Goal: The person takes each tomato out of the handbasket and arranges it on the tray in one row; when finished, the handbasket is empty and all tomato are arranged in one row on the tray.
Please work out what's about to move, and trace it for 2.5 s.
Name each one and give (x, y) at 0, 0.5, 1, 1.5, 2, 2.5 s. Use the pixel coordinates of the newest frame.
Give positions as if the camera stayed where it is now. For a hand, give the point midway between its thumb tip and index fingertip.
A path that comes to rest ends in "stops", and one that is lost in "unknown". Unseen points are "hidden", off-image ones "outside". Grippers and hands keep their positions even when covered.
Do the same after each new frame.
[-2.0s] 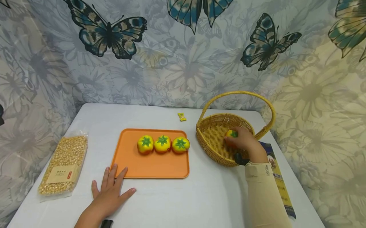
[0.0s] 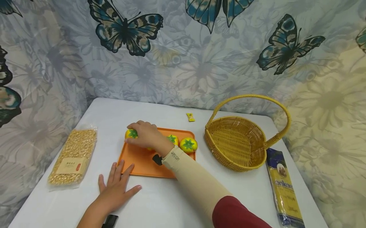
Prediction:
yellow tomato with green leaves: (132, 136) (132, 141) (133, 140) (134, 143) stops
right hand: (131, 134) (130, 141) (130, 136) (155, 118) (203, 120) (224, 133)

